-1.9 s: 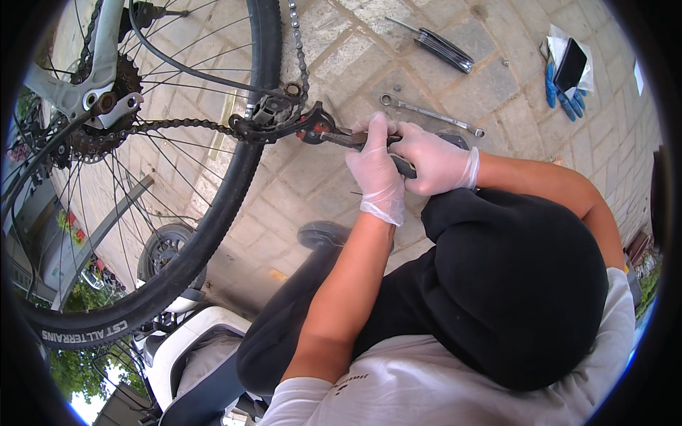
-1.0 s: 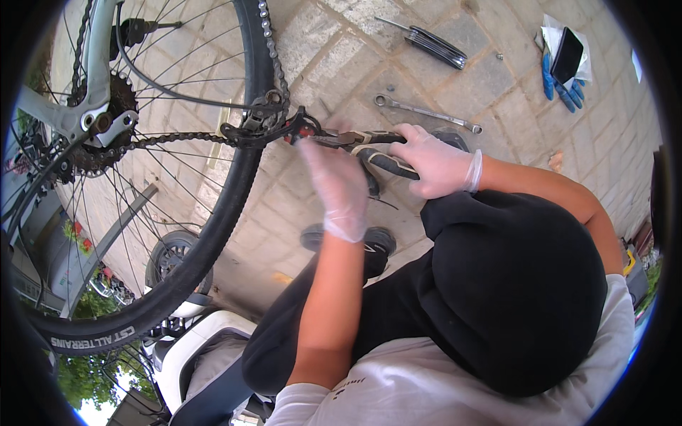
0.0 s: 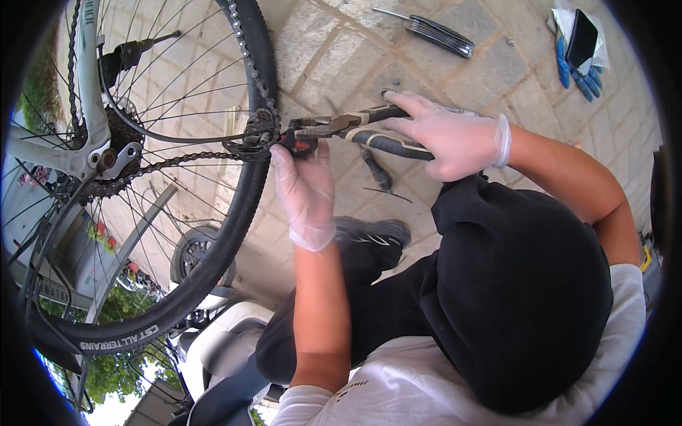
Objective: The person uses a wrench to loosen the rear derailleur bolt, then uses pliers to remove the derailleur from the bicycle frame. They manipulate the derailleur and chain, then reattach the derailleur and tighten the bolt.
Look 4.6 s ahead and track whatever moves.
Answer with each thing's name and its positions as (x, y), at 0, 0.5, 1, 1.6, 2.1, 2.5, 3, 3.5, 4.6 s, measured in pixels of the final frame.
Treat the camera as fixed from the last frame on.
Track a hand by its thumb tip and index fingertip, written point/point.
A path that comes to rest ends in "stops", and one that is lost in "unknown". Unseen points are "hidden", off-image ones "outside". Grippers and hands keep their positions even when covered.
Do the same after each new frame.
pliers with black and cream handles: (360, 128) (355, 138) (381, 123) (376, 142) (328, 176) (315, 180) (319, 181) stops
black rear derailleur: (261, 137) (263, 132) (263, 133) (269, 159) (251, 198) (252, 196) (247, 198) stops
red jockey wheel: (300, 145) (304, 143) (305, 137) (299, 179) (268, 231) (269, 233) (262, 238) stops
bicycle chain: (259, 85) (260, 83) (259, 81) (238, 89) (202, 103) (207, 95) (195, 103) (199, 97) (196, 89)
left hand: (271, 151)/(282, 133) (275, 149)/(284, 132) (274, 151)/(286, 132) (252, 171)/(285, 165) (233, 215)/(266, 211) (235, 218)/(272, 208) (228, 219)/(269, 207) (232, 215)/(275, 204) (231, 211)/(271, 202)
right hand: (434, 156)/(388, 119) (417, 175)/(397, 153) (444, 163)/(397, 126) (427, 156)/(409, 145) (379, 156)/(364, 149) (362, 154)/(345, 146) (357, 151)/(348, 147) (382, 173)/(364, 171) (373, 169)/(356, 171)

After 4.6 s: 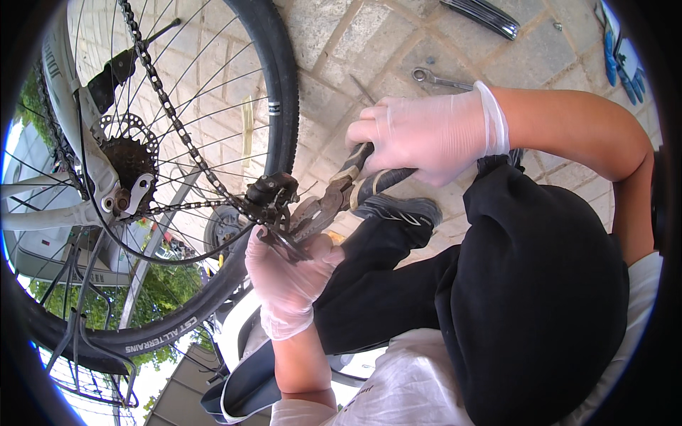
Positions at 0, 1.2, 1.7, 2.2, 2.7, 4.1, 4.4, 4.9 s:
pliers with black and cream handles: (347, 184) (350, 184) (354, 185) (362, 192) (347, 178) (356, 188) (354, 193) (332, 187)
bicycle chain: (188, 142) (184, 141) (213, 149) (206, 146) (202, 147) (186, 144) (184, 144) (188, 158)
left hand: (257, 222)/(298, 208) (257, 221)/(302, 197) (255, 220)/(297, 193) (257, 219)/(301, 194) (253, 222)/(296, 200) (251, 224)/(304, 203) (251, 226)/(312, 201) (251, 232)/(293, 211)
right hand: (406, 167)/(387, 168) (416, 171)/(395, 172) (411, 168)/(385, 173) (438, 185)/(394, 210) (404, 155)/(379, 157) (419, 177)/(401, 177) (422, 176)/(406, 178) (383, 164)/(376, 161)

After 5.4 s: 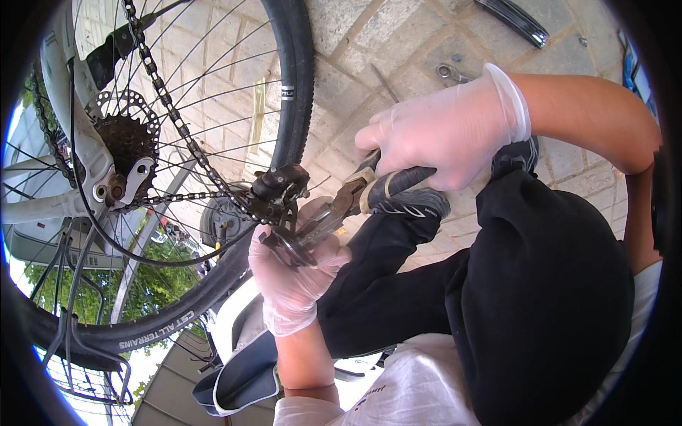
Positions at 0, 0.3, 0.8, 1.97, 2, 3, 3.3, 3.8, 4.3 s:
pliers with black and cream handles: (362, 192) (353, 180) (354, 179) (353, 183) (353, 183) (352, 182) (350, 177) (356, 174) (475, 101)
black rear derailleur: (278, 196) (276, 193) (277, 193) (275, 190) (275, 190) (274, 190) (274, 190) (274, 188) (290, 163)
red jockey wheel: (292, 248) (290, 245) (292, 245) (291, 241) (291, 241) (291, 241) (290, 240) (292, 239) (321, 204)
bicycle chain: (189, 138) (183, 136) (183, 135) (182, 131) (182, 131) (181, 131) (180, 131) (180, 130) (233, 109)
left hand: (256, 227)/(310, 199) (253, 225)/(306, 196) (256, 220)/(298, 203) (255, 218)/(304, 202) (253, 219)/(306, 198) (254, 220)/(301, 197) (256, 218)/(302, 197) (254, 216)/(310, 194) (273, 193)/(316, 181)
right hand: (423, 190)/(415, 177) (396, 152)/(377, 150) (393, 152)/(377, 147) (399, 168)/(385, 161) (407, 174)/(393, 168) (396, 168)/(382, 161) (394, 160)/(379, 151) (399, 153)/(388, 145) (424, 146)/(413, 133)

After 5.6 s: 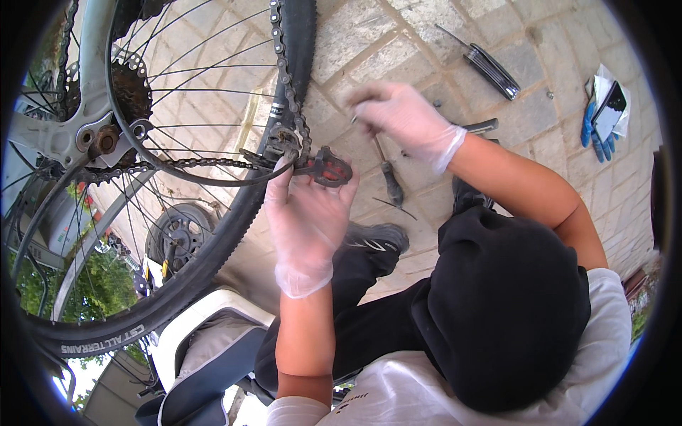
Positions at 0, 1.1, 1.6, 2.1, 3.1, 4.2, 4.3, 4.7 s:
black rear derailleur: (286, 155) (290, 117) (284, 101) (284, 101) (364, 87) (352, 86) (353, 89) (347, 94)
red jockey wheel: (334, 171) (330, 145) (362, 151) (403, 83) (385, 111) stops
bicycle chain: (291, 96) (326, 57) (323, 29) (323, 29) outside outside outside outside
left hand: (281, 164)/(308, 151) (313, 152)/(318, 127) (351, 149)/(355, 133) (405, 78)/(401, 71) (293, 153)/(290, 123) (263, 138)/(275, 112) (301, 138)/(322, 110) (394, 118)/(396, 119)
right hand: (362, 108)/(348, 105) (340, 134)/(335, 119) (361, 108)/(354, 91) (449, 91)/(442, 78) (424, 105)/(419, 76) (397, 92)/(390, 82) (398, 97)/(396, 87) (405, 103)/(392, 90)

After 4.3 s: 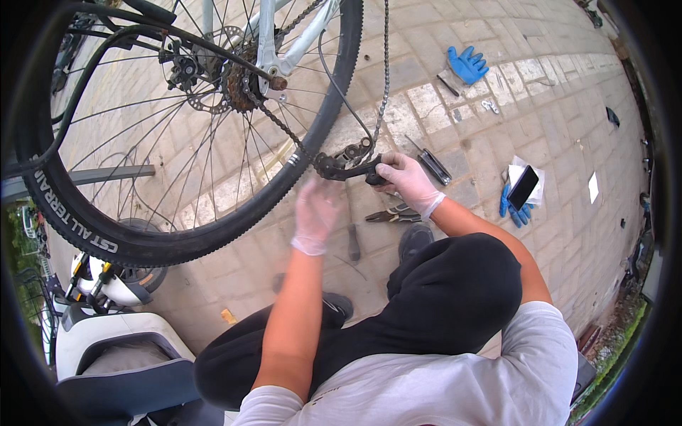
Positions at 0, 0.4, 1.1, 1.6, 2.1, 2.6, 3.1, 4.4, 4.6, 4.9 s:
black rear derailleur: (347, 163) (344, 164) (332, 176) (329, 180) (327, 175) (329, 168) (328, 165) (332, 168) (336, 167) (348, 166)
bicycle chain: (384, 101) (379, 104) (360, 114) (357, 120) (357, 122) (354, 118) (363, 119) (368, 124) (367, 124) (379, 125)
left hand: (314, 176)/(326, 168) (375, 175)/(372, 183) (355, 197)/(354, 205) (352, 202)/(350, 209) (352, 186)/(353, 195) (350, 187)/(356, 178) (355, 184)/(358, 180) (344, 201)/(348, 196) (355, 199)/(360, 194) (366, 197)/(371, 193)
right hand: (379, 165)/(376, 164) (383, 168)/(375, 163) (368, 173)/(363, 173) (367, 177)/(365, 184) (357, 194)/(353, 197) (365, 180)/(363, 178) (361, 171)/(363, 169) (359, 186)/(366, 185) (364, 187)/(372, 185) (370, 191)/(377, 184)

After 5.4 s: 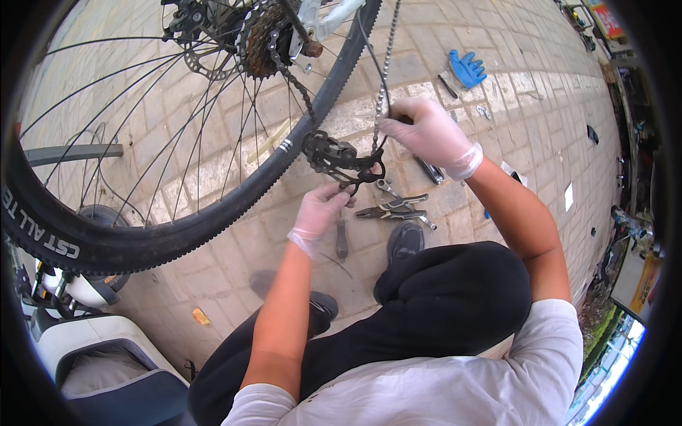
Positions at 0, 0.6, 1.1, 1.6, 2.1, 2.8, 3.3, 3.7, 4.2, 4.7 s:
black rear derailleur: (341, 160) (326, 152) (335, 156) (337, 138) (333, 159) (330, 147) (346, 141) (358, 137) (368, 107) (374, 160)
bicycle chain: (380, 101) (349, 77) (378, 104) (383, 97) (374, 106) (403, 98) (407, 113) (418, 109) (420, 111) (396, 64)
left hand: (349, 193)/(353, 188) (345, 180)/(350, 176) (331, 189)/(336, 189) (328, 169)/(330, 167) (327, 192)/(328, 190) (341, 173)/(346, 173) (355, 166)/(358, 166) (361, 167)/(363, 165) (346, 150)/(339, 140) (308, 132)/(315, 122)
right hand: (383, 125)/(392, 126) (328, 124)/(348, 124) (382, 119)/(389, 119) (388, 121)/(397, 125) (377, 127)/(383, 121) (400, 144)/(398, 127) (389, 73)/(373, 67) (343, 115)/(338, 121) (356, 89)/(344, 86) (358, 144)/(346, 147)

